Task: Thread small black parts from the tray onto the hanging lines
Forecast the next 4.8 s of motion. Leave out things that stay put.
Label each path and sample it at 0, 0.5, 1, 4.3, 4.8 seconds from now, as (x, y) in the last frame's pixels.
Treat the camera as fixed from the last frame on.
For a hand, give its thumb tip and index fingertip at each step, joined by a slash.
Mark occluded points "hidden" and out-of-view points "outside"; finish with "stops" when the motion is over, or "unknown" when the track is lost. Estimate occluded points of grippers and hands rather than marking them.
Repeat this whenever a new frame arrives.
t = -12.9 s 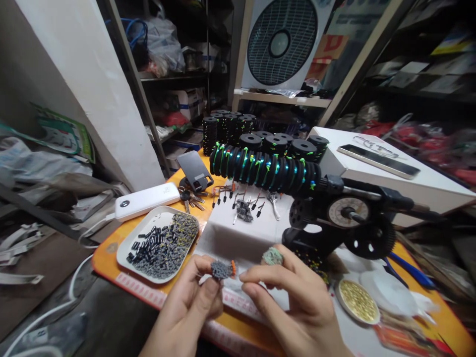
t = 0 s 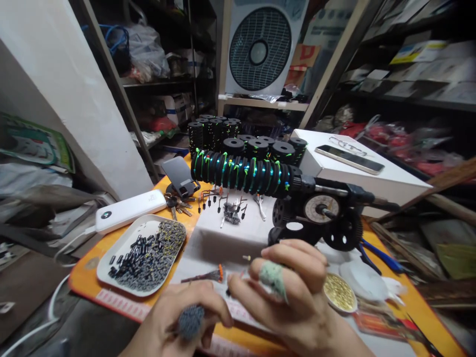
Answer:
bunch of gray beads on wires: (191, 321) (188, 297) (186, 279) hidden (225, 238)
right hand: (247, 264)/(234, 272) (217, 331)/(195, 310) (231, 286)/(220, 295) (262, 210)/(266, 207) unknown

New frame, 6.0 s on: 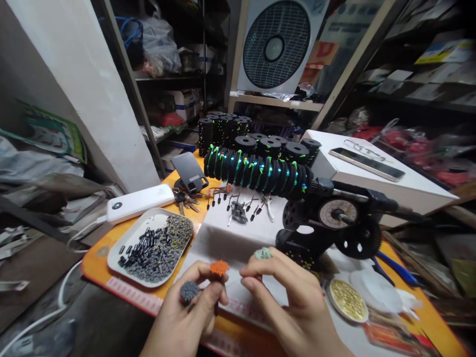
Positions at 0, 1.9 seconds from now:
bunch of gray beads on wires: (189, 293) (170, 316)
bunch of orange beads on wires: (219, 269) (193, 287)
left hand: (223, 277)/(223, 284) (207, 280)/(199, 287)
right hand: (251, 277)/(245, 285) (254, 293)/(247, 306)

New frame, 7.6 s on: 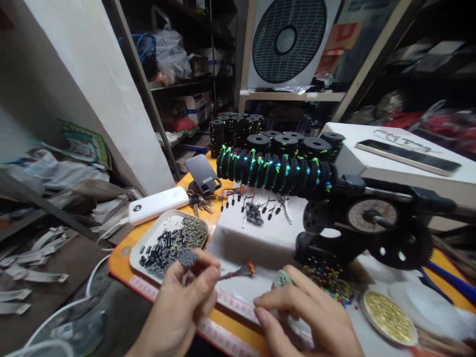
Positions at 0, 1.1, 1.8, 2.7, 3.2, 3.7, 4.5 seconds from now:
bunch of gray beads on wires: (187, 259) (219, 280) (219, 280) (201, 288) (191, 278) (183, 270) (219, 273)
left hand: (217, 255)/(211, 264) (253, 284)/(248, 297) (254, 285)/(249, 298) (253, 289)/(251, 302) unknown
right hand: (269, 304)/(262, 320) (277, 313)/(281, 328) (278, 310)/(281, 327) (277, 303)/(261, 305) (300, 224)/(283, 222) (245, 318)/(242, 326) (266, 285)/(254, 290)

